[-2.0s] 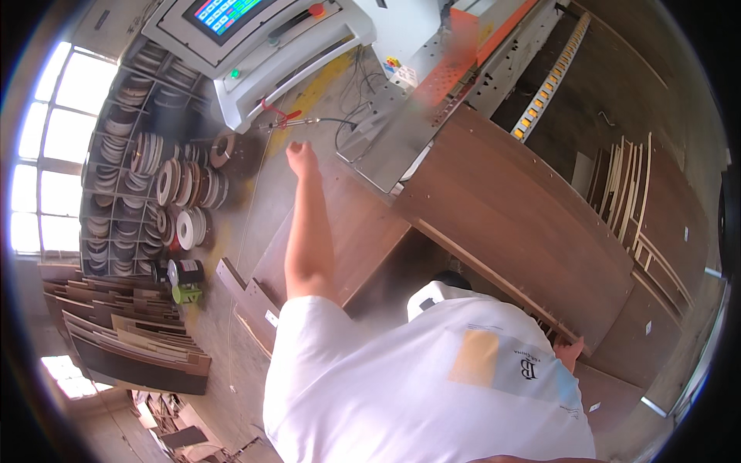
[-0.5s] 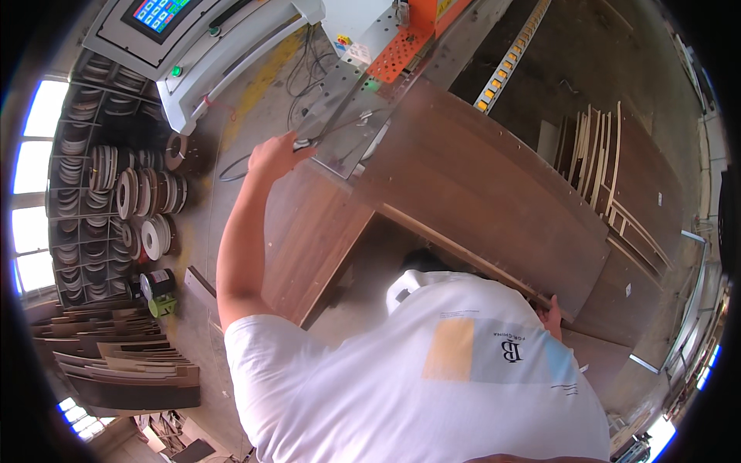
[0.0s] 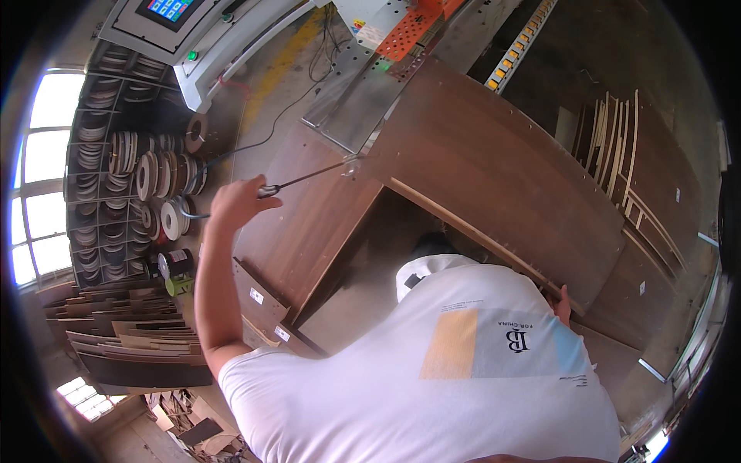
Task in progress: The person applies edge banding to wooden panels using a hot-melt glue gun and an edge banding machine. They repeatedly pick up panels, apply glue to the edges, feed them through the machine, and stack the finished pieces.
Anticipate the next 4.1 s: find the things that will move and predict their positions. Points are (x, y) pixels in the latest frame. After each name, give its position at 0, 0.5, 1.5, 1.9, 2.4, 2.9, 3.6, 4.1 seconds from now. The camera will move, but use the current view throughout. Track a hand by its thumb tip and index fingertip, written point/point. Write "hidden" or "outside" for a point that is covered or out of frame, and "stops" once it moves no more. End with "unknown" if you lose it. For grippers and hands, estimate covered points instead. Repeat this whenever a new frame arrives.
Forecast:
long-nozzle spray gun with hose: (271, 190) (296, 191) (309, 175) (331, 151) (374, 97) (423, 60) (407, 57) (394, 44)
left hand: (278, 206)/(259, 192) (303, 202)/(278, 194) (310, 185)/(293, 171) (325, 168)/(306, 148) (359, 104)/(354, 94) (393, 63)/(388, 55) (389, 58)/(378, 48) (366, 51)/(361, 47)

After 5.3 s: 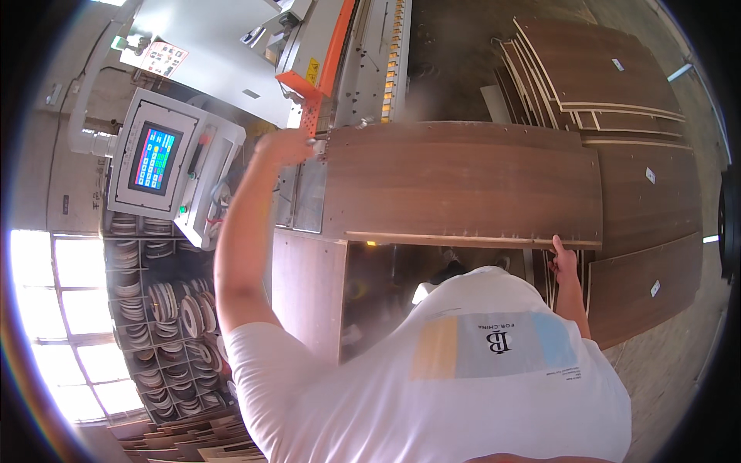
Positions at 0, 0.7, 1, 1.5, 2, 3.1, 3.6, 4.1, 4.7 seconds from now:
long-nozzle spray gun with hose: (315, 144) (349, 129) (349, 136) (366, 123) (412, 221) (421, 288) (391, 236) (397, 212) (451, 216)
wide brown wooden panel: (465, 183) (469, 183) (471, 184) (470, 184) (479, 180) (458, 177) (438, 173) (441, 149) (444, 7)
left hand: (310, 154)/(300, 144) (337, 143)/(330, 139) (338, 147)/(332, 139) (349, 134)/(344, 133) (415, 233)/(401, 221) (432, 295)/(423, 292) (406, 232)/(398, 224) (410, 209)/(397, 203) (458, 225)/(441, 218)
right hand: (557, 235)/(554, 249) (555, 237)/(551, 249) (554, 237)/(551, 250) (555, 237)/(553, 250) (577, 243)/(577, 255) (589, 217)/(589, 228) (565, 204)/(575, 211) (565, 184)/(577, 193) (573, 179)/(575, 181)

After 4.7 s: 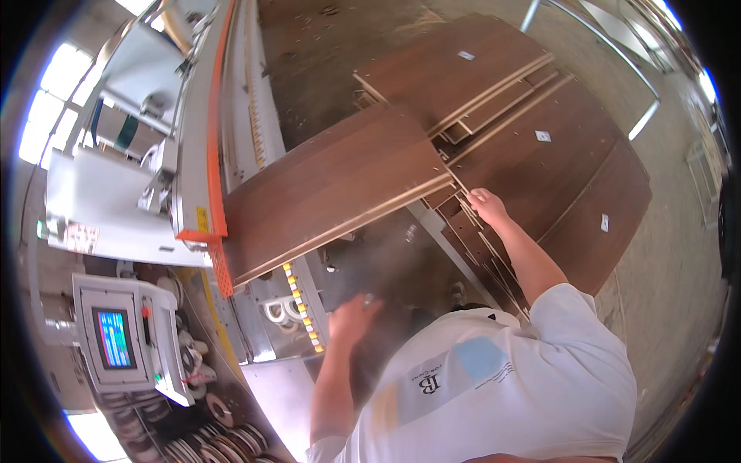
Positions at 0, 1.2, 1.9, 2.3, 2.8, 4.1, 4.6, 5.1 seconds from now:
long-nozzle spray gun with hose: (370, 299) (377, 289) (338, 360) (230, 396) (206, 372) hidden hidden hidden
brown wooden panel with white label: (535, 141) (535, 141) (535, 141) (535, 141) (535, 141) (535, 141) (491, 179) (442, 213)
left hand: (379, 304)/(364, 303) (386, 300)/(381, 299) (337, 367)/(328, 358) (229, 381)/(226, 378) (200, 369)/(204, 374) (402, 249)/(405, 249) (415, 254)/(410, 255) (341, 288)/(337, 283)
right hand: (469, 196)/(473, 194) (569, 279)/(563, 279) (451, 280)/(456, 287) (441, 281)/(448, 285) (454, 283)/(461, 287) (487, 233)/(479, 238) (437, 276)/(439, 279) (527, 211)/(519, 223)

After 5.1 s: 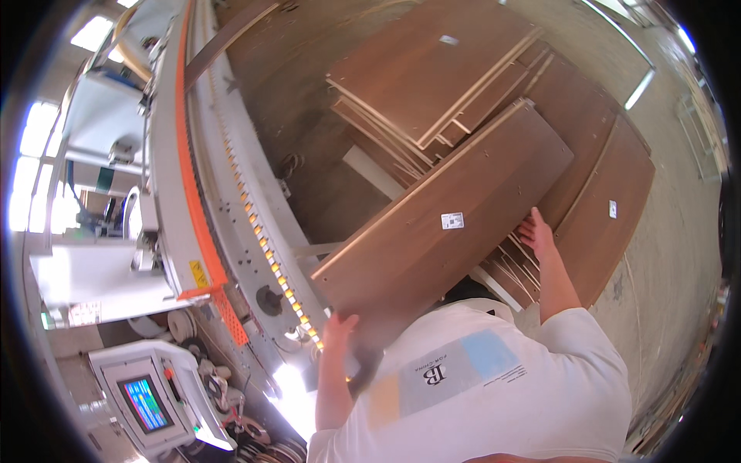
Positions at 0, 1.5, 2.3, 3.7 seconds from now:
brown wooden panel with white label: (446, 222) (334, 289) (309, 222) (217, 75)
left hand: (354, 316)/(348, 310) (304, 344)/(298, 353) (275, 301)/(270, 301) (402, 294)/(403, 288)
right hand: (534, 209)/(526, 219) (465, 243)/(462, 251) (417, 201)/(417, 204) (495, 227)/(490, 229)

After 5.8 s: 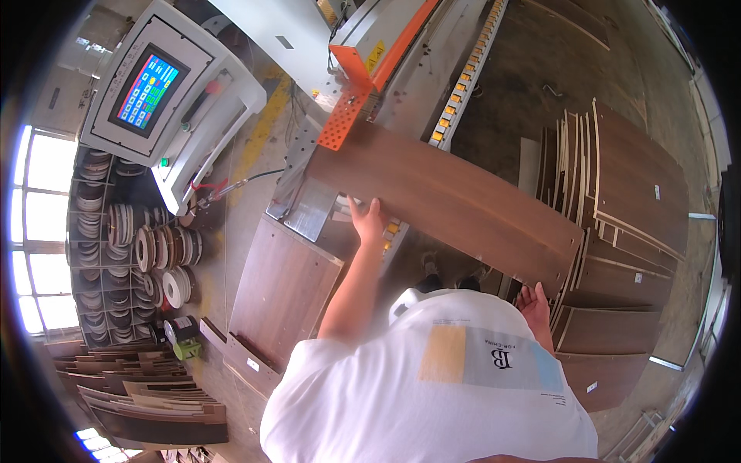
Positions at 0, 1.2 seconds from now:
plain brown wooden panel: (446, 199) (510, 114)
left hand: (377, 202)/(350, 195) (453, 247)/(454, 247)
right hand: (540, 285)/(534, 283) (521, 307)/(517, 306)

